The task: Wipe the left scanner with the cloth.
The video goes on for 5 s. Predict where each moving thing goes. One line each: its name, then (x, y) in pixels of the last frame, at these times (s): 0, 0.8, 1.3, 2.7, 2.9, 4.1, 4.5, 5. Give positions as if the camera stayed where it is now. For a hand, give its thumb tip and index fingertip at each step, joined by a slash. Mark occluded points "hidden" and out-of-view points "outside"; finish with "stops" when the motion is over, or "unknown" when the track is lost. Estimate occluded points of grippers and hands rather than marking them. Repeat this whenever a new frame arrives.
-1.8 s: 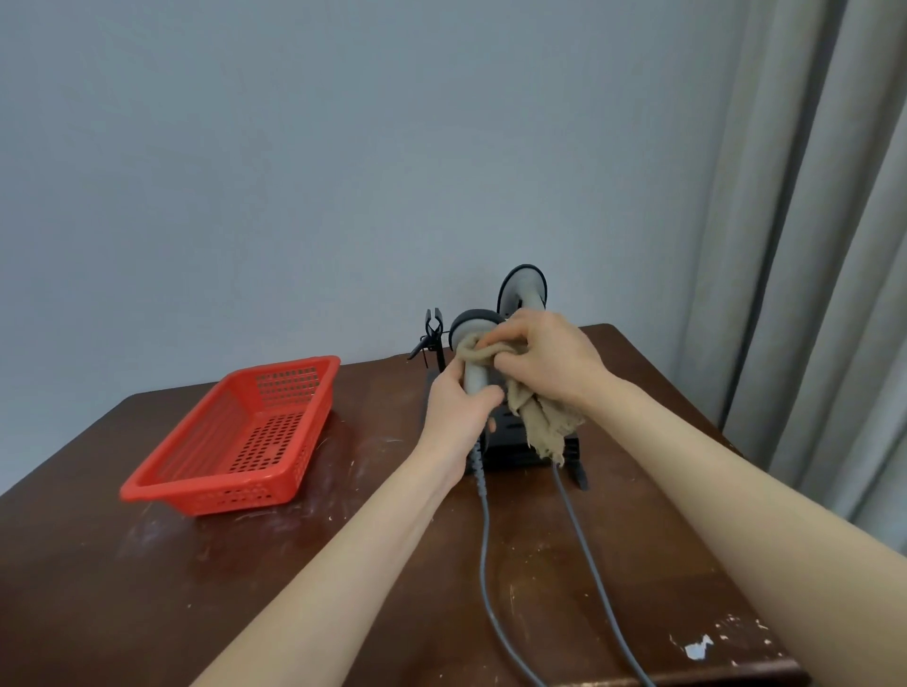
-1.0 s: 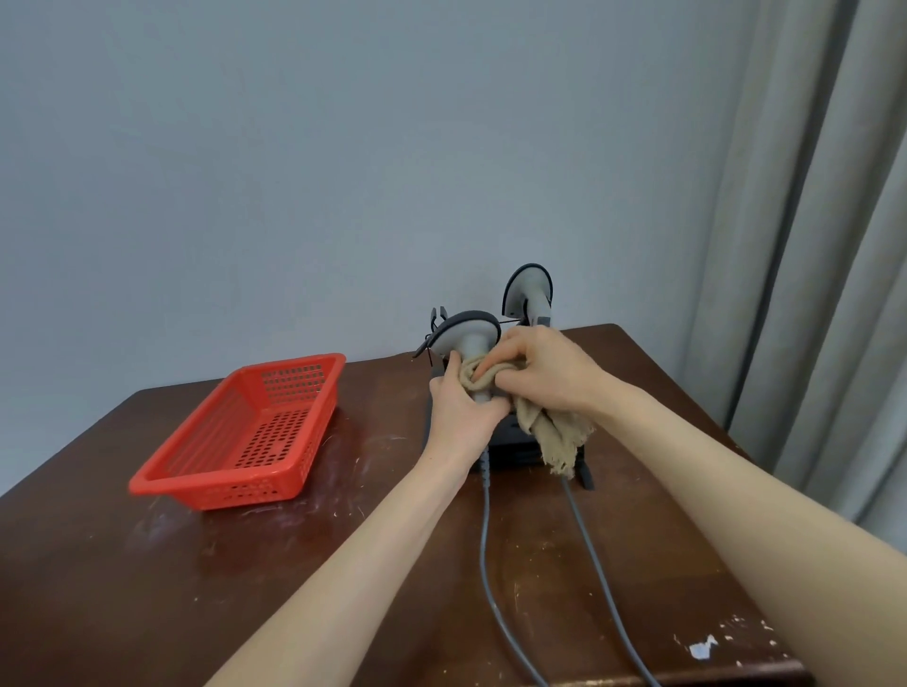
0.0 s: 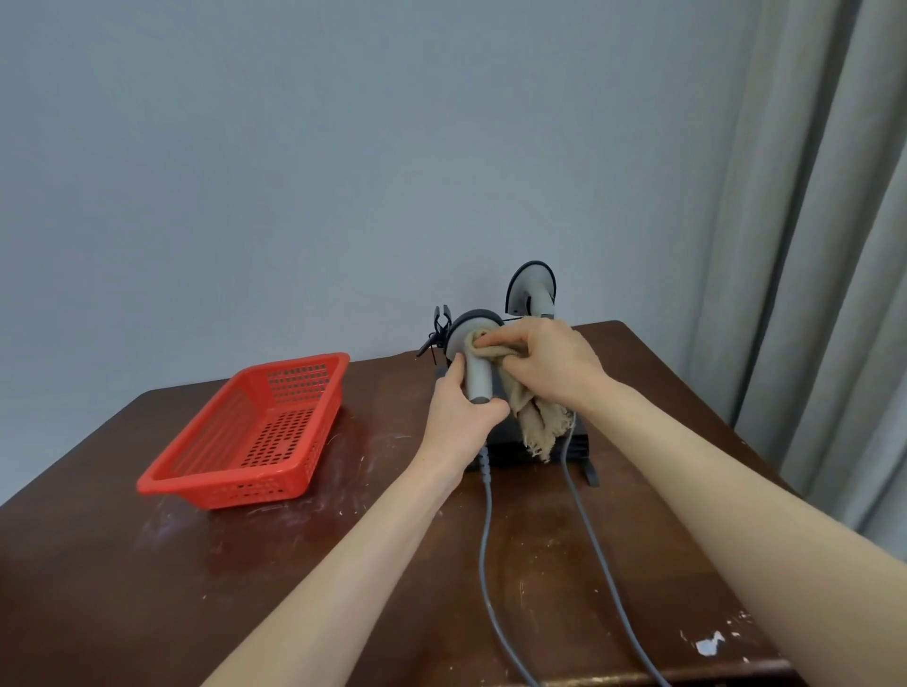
gray barcode scanner: (478, 365) (460, 349) (477, 356) (457, 366) (454, 355) (484, 360) stops
beige cloth: (530, 402) (521, 377) (516, 372) (551, 426) (520, 400) (538, 407) (542, 410) (541, 424)
left hand: (502, 405)/(486, 349) (475, 384)/(461, 339) (457, 341)/(483, 358) (477, 397)/(430, 333) (468, 389)/(429, 324) (511, 417)/(509, 393) (513, 415)/(513, 389) (511, 419)/(511, 399)
right hand: (509, 355)/(468, 343) (516, 321)/(500, 312) (513, 331)/(494, 316) (497, 385)/(484, 402) (498, 347)/(500, 365) (507, 365)/(473, 365) (514, 364)/(480, 365) (501, 385)/(470, 394)

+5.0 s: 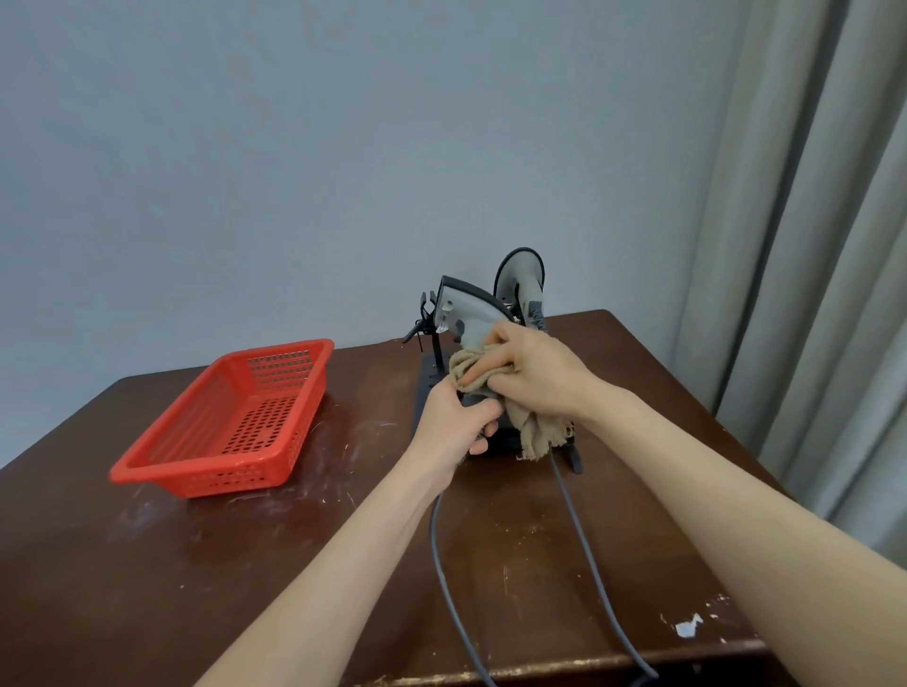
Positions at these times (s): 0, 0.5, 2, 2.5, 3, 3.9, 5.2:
gray barcode scanner: (476, 348) (480, 359) (439, 353) (461, 348) (463, 359) (473, 354) (449, 337)
beige cloth: (527, 411) (529, 402) (530, 391) (510, 414) (511, 407) (513, 382) (487, 363)
left hand: (497, 405)/(497, 386) (498, 405)/(499, 388) (457, 408)/(461, 382) (478, 421)/(478, 399) (480, 413)/(484, 391) (490, 411)/(492, 387) (444, 366)/(475, 364)
right hand: (488, 371)/(457, 380) (507, 355)/(470, 354) (533, 345)/(504, 323) (485, 364)/(446, 366) (498, 359)/(458, 354) (499, 331)/(462, 325) (479, 342)/(479, 333)

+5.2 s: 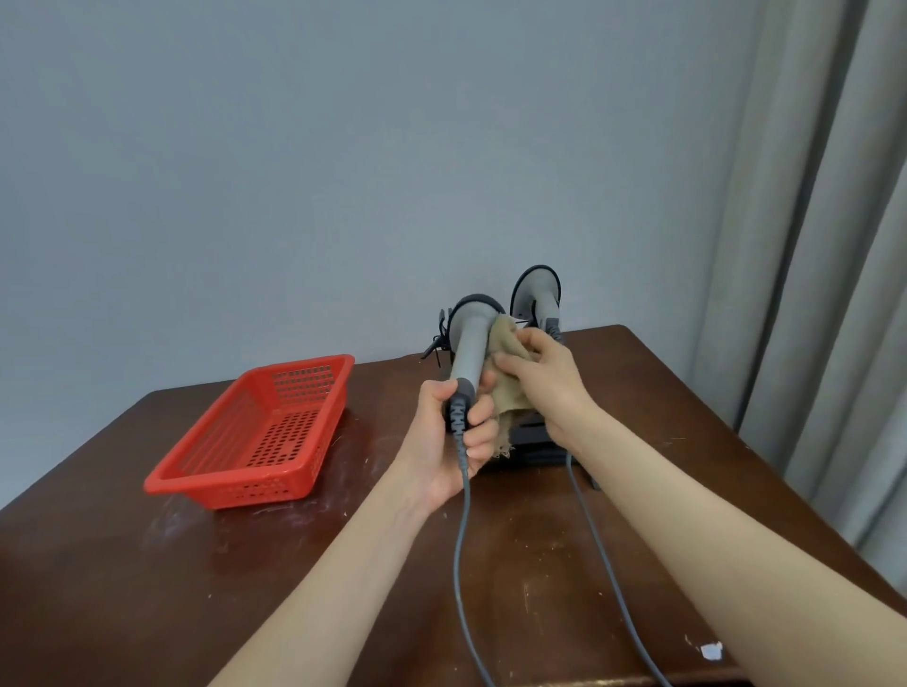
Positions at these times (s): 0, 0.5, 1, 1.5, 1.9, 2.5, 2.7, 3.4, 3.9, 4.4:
beige cloth: (506, 380) (506, 380) (525, 367) (517, 403) (541, 422) (521, 432) (520, 404) (516, 381) (531, 435) (534, 432)
left hand: (464, 382)/(495, 380) (454, 364)/(464, 391) (458, 362)/(476, 376) (445, 359)/(483, 373) (436, 360)/(483, 383) (449, 375)/(479, 386) (456, 378)/(491, 392) (483, 388)/(493, 399) (464, 389)/(489, 398) (467, 379)/(499, 391)
right hand: (497, 359)/(497, 349) (506, 359)/(499, 349) (524, 325)/(513, 316) (488, 347)/(459, 340) (516, 360)/(489, 362) (479, 384)/(450, 394) (501, 346)/(468, 344) (510, 336)/(504, 320) (492, 390)/(464, 404) (500, 381)/(472, 387)

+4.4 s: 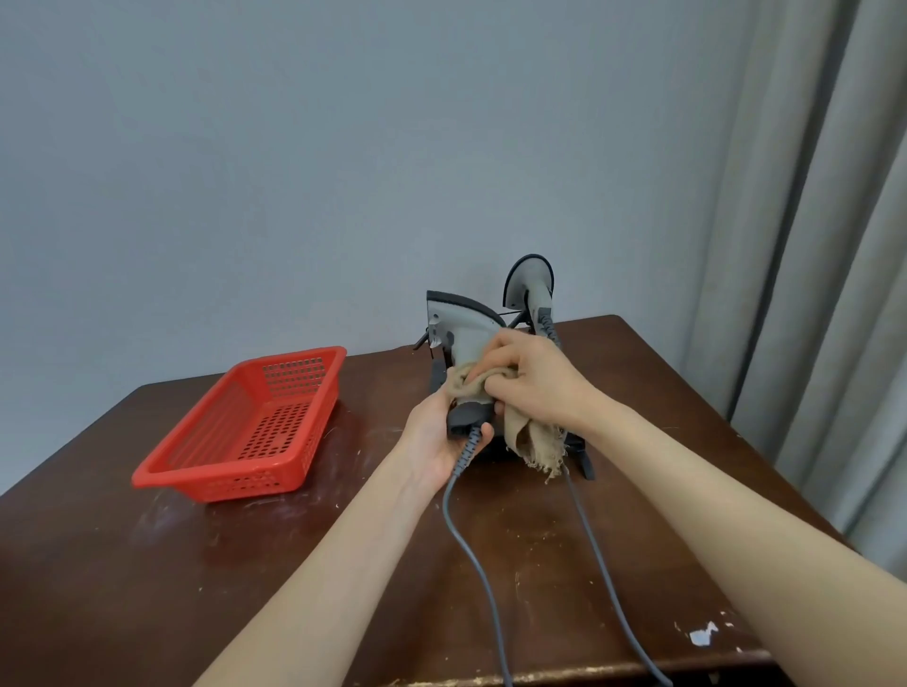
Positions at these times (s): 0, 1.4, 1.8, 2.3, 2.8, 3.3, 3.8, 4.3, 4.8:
gray barcode scanner: (469, 354) (491, 356) (486, 365) (485, 361) (479, 350) (468, 355) (472, 341) (463, 343) (460, 371)
beige cloth: (524, 422) (530, 384) (538, 403) (536, 398) (525, 384) (540, 420) (522, 382) (522, 368) (513, 363)
left hand: (457, 369)/(489, 382) (482, 370)/(507, 385) (473, 373)/(509, 392) (472, 370)/(503, 386) (477, 351)/(499, 369) (459, 361)/(490, 373) (467, 338)/(500, 348) (468, 340)/(495, 343) (478, 331)/(484, 352)
right hand: (490, 371)/(462, 377) (506, 330)/(476, 319) (515, 357)/(480, 346) (518, 345)/(479, 331) (512, 342)/(477, 324) (499, 387)/(480, 397) (533, 346)/(527, 331) (520, 305)/(507, 312) (490, 306)/(466, 282)

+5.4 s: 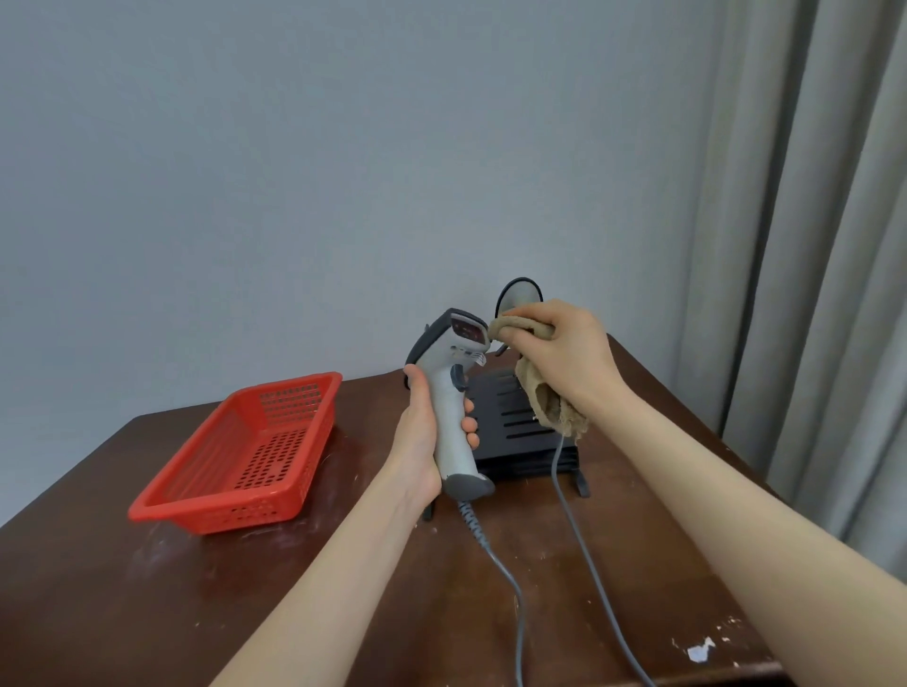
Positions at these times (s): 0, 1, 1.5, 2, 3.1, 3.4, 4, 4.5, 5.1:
gray barcode scanner: (448, 397) (463, 415) (463, 418) (452, 418) stops
beige cloth: (540, 388) (535, 395) (530, 395) (516, 398) (515, 391) (523, 397) (527, 399) (512, 403) (536, 408)
left hand: (412, 356)/(472, 387) (429, 373)/(488, 408) (427, 376)/(486, 411) (421, 375)/(477, 413) (422, 374)/(480, 417) (423, 372)/(477, 417) (425, 374)/(481, 415) stops
right hand: (502, 325)/(490, 318) (496, 336)/(488, 339) (493, 342)/(490, 348) (469, 347)/(470, 349) (484, 336)/(490, 337) (486, 350)/(477, 345) (489, 345)/(476, 348) (478, 349)/(452, 342) (487, 351)/(464, 349)

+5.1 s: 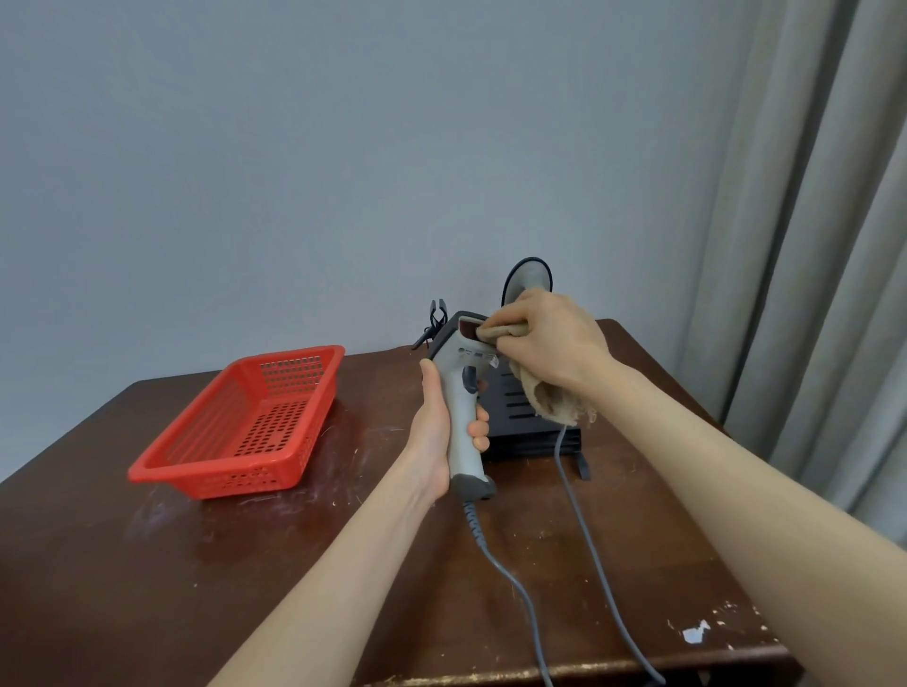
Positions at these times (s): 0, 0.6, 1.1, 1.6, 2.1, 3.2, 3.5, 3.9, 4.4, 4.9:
gray barcode scanner: (459, 398) (458, 400) (465, 402) (461, 404) (449, 397) (459, 404) (452, 405) (460, 410) (456, 409) (441, 404)
beige cloth: (544, 388) (549, 393) (531, 383) (540, 386) (570, 403) (524, 397) (548, 392) (532, 395) (520, 390) (567, 400)
right hand: (496, 327)/(473, 324) (505, 335)/(481, 329) (482, 323)/(478, 328) (494, 336)/(478, 342) (533, 342)/(534, 341) (493, 341)/(467, 333) (519, 330)/(510, 324) (501, 334)/(494, 338) (477, 336)/(468, 336) (533, 333)/(536, 323)

